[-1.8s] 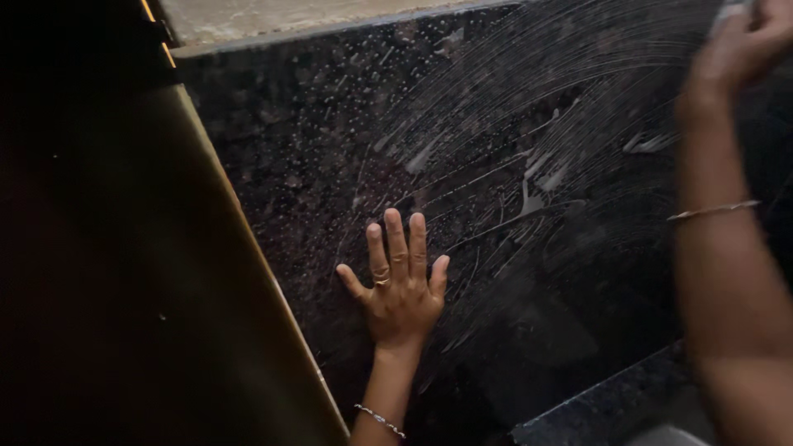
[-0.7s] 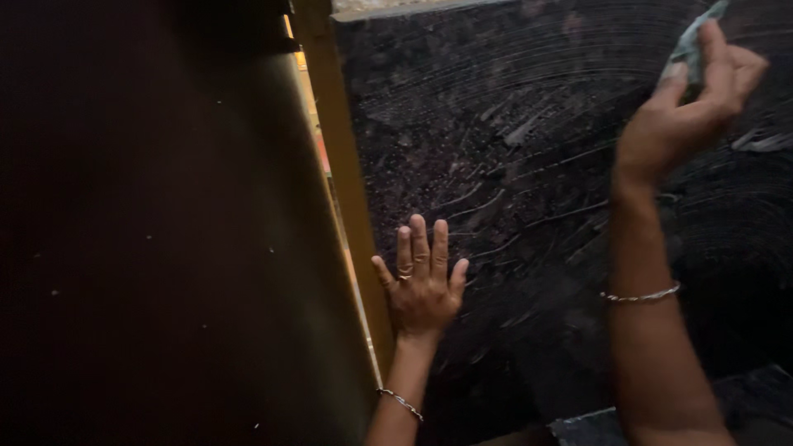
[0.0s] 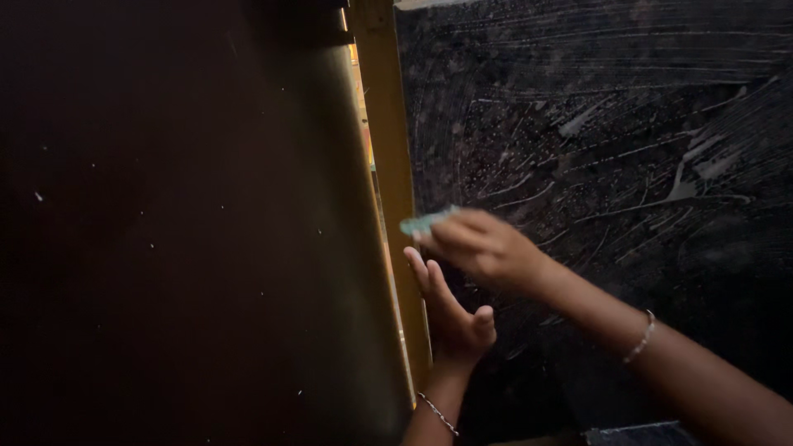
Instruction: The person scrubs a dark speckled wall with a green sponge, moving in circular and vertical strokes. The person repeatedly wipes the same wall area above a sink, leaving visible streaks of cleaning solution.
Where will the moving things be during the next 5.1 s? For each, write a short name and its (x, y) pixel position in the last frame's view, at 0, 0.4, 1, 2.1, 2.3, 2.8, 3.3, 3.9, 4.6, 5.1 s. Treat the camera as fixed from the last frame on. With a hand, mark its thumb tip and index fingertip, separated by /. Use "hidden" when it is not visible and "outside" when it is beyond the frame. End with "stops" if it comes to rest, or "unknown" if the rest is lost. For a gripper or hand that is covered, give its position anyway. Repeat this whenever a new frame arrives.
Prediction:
green scrub sponge: (428, 223) (473, 45) (468, 304) (730, 59) (780, 74) (533, 287) (729, 161) outside (715, 218) outside
left hand: (486, 310)/(428, 260) (458, 310)/(398, 254) (467, 316)/(414, 253) (491, 286)/(451, 237) (487, 286)/(453, 235) (481, 273)/(455, 236) (484, 266)/(456, 234) (505, 268)/(480, 234) (555, 254)/(545, 217) (561, 254)/(551, 216)
right hand: (440, 247)/(422, 231) (504, 89)/(480, 77) (489, 325)/(468, 313) (717, 113)/(716, 91) (763, 112)/(756, 97) (551, 302)/(539, 293) (717, 201)/(714, 190) outside (714, 248)/(703, 234) outside

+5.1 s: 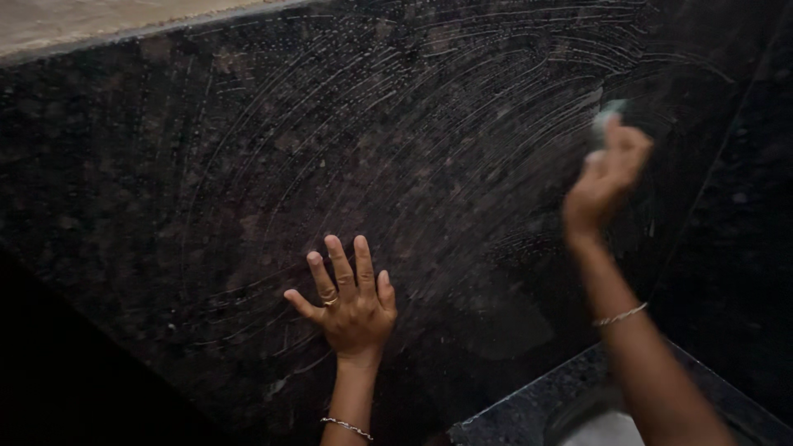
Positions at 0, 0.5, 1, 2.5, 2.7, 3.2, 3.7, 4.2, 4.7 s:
green scrub sponge: (608, 118) (667, 116) (643, 69) (676, 228) (641, 296) (540, 183) (701, 225) (577, 205) (674, 265)
left hand: (382, 270)/(357, 238) (383, 271)/(356, 238) (385, 268)/(358, 234) (390, 271)/(358, 236) (392, 275)/(361, 240) (423, 274)/(405, 240) (447, 286)/(433, 247) (469, 282)/(470, 240) (485, 282)/(481, 238)
right hand: (598, 158)/(604, 122) (642, 152)/(665, 124) (618, 135)/(652, 88) (667, 230)/(683, 221) (663, 278)/(642, 280) (530, 241)/(549, 198) (684, 238)/(700, 222) (560, 267)/(579, 227) (658, 272)/(676, 260)

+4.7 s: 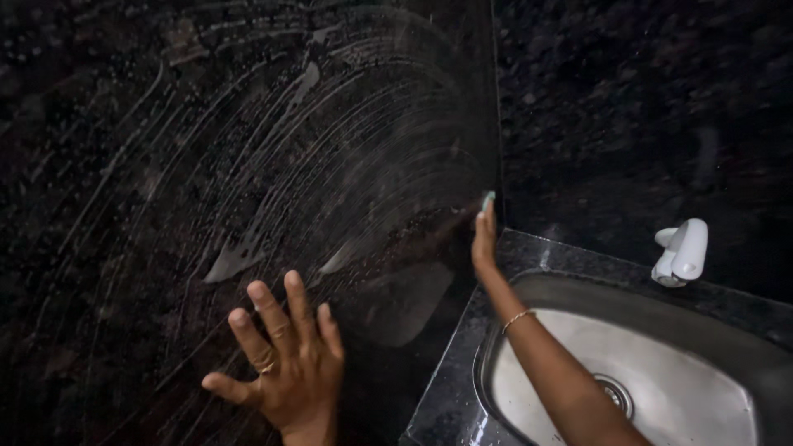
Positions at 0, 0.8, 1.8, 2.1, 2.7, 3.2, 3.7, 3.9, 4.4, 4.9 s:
green scrub sponge: (488, 202) (459, 234) (472, 268) (485, 158) (490, 249) (492, 221) (491, 237) (469, 236) (463, 265) (408, 294)
left hand: (322, 314)/(289, 276) (342, 283)/(337, 237) (338, 284)/(341, 235) (342, 284)/(344, 236) (348, 292)/(350, 245) (352, 288)/(349, 245) (363, 300)/(363, 255) (371, 304)/(378, 259) (373, 301)/(380, 256) (374, 297)/(379, 254)
right hand: (480, 213)/(488, 196) (451, 265)/(461, 239) (477, 252)/(470, 251) (485, 171)/(485, 160) (495, 225)/(486, 233) (490, 230)/(493, 205) (487, 247)/(491, 228) (465, 252)/(473, 227) (453, 285)/(465, 260) (401, 320)/(419, 284)

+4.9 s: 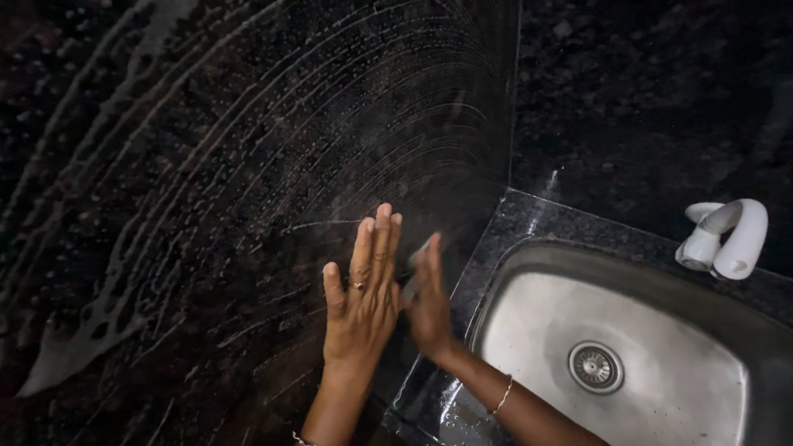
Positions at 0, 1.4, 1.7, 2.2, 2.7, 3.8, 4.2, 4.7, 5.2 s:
green scrub sponge: (421, 253) (409, 123) (219, 380) (208, 227) (274, 124) (165, 411) outside outside outside
left hand: (384, 264)/(392, 215) (141, 404)/(75, 362) (129, 376)/(70, 336) (125, 417)/(53, 392) (128, 410)/(58, 389) outside outside outside outside
right hand: (412, 282)/(435, 241) (390, 167)/(416, 121) (253, 393)/(209, 364) (241, 288)/(260, 213) (286, 184)/(295, 116) (190, 424)/(170, 434) outside outside outside

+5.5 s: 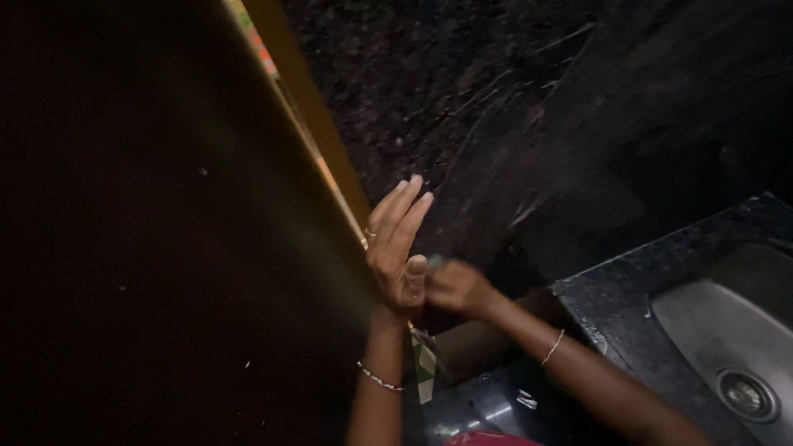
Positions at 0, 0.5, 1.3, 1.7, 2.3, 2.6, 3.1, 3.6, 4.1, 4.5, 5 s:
green scrub sponge: (435, 263) (714, 175) (718, 160) (643, 203) (724, 171) (741, 136) outside (682, 111) outside outside outside
left hand: (414, 259)/(430, 193) (463, 230)/(456, 191) (508, 209)/(489, 169) (503, 199)/(486, 165) (520, 189)/(515, 152) (522, 185)/(516, 149) (524, 184)/(522, 147) (534, 174)/(536, 135) stops
right hand: (429, 289)/(420, 283) (706, 180)/(722, 166) (708, 175)/(723, 166) (627, 220)/(646, 209) (723, 174)/(733, 168) (721, 156)/(732, 148) (781, 131)/outside (675, 137)/(679, 126) outside outside outside

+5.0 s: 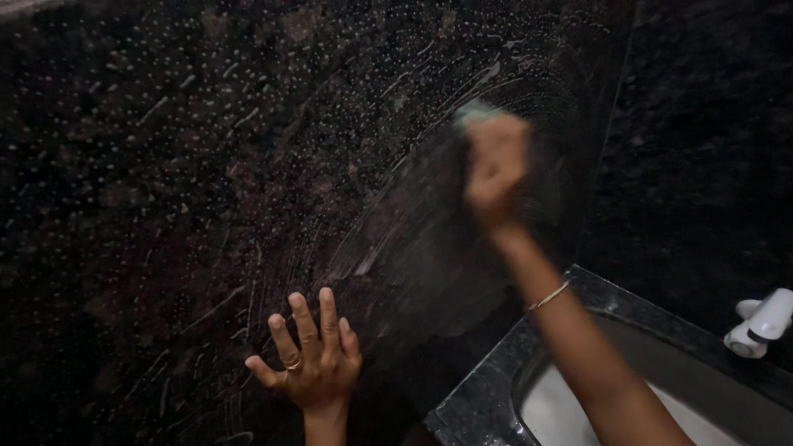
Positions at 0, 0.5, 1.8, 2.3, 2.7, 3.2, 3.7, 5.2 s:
green scrub sponge: (477, 114) (581, 152) (585, 32) outside (603, 148) outside outside outside
left hand: (340, 321)/(322, 289) (344, 317)/(326, 286) (362, 297)/(338, 266) (357, 302)/(333, 272) (356, 301)/(332, 272) (359, 310)/(336, 277) (357, 307)/(334, 276) (360, 284)/(341, 251)
right hand: (486, 154)/(480, 139) (587, 144)/(583, 137) (588, 52)/(580, 33) (492, 47)/(464, 17) (584, 143)/(591, 141) outside outside outside

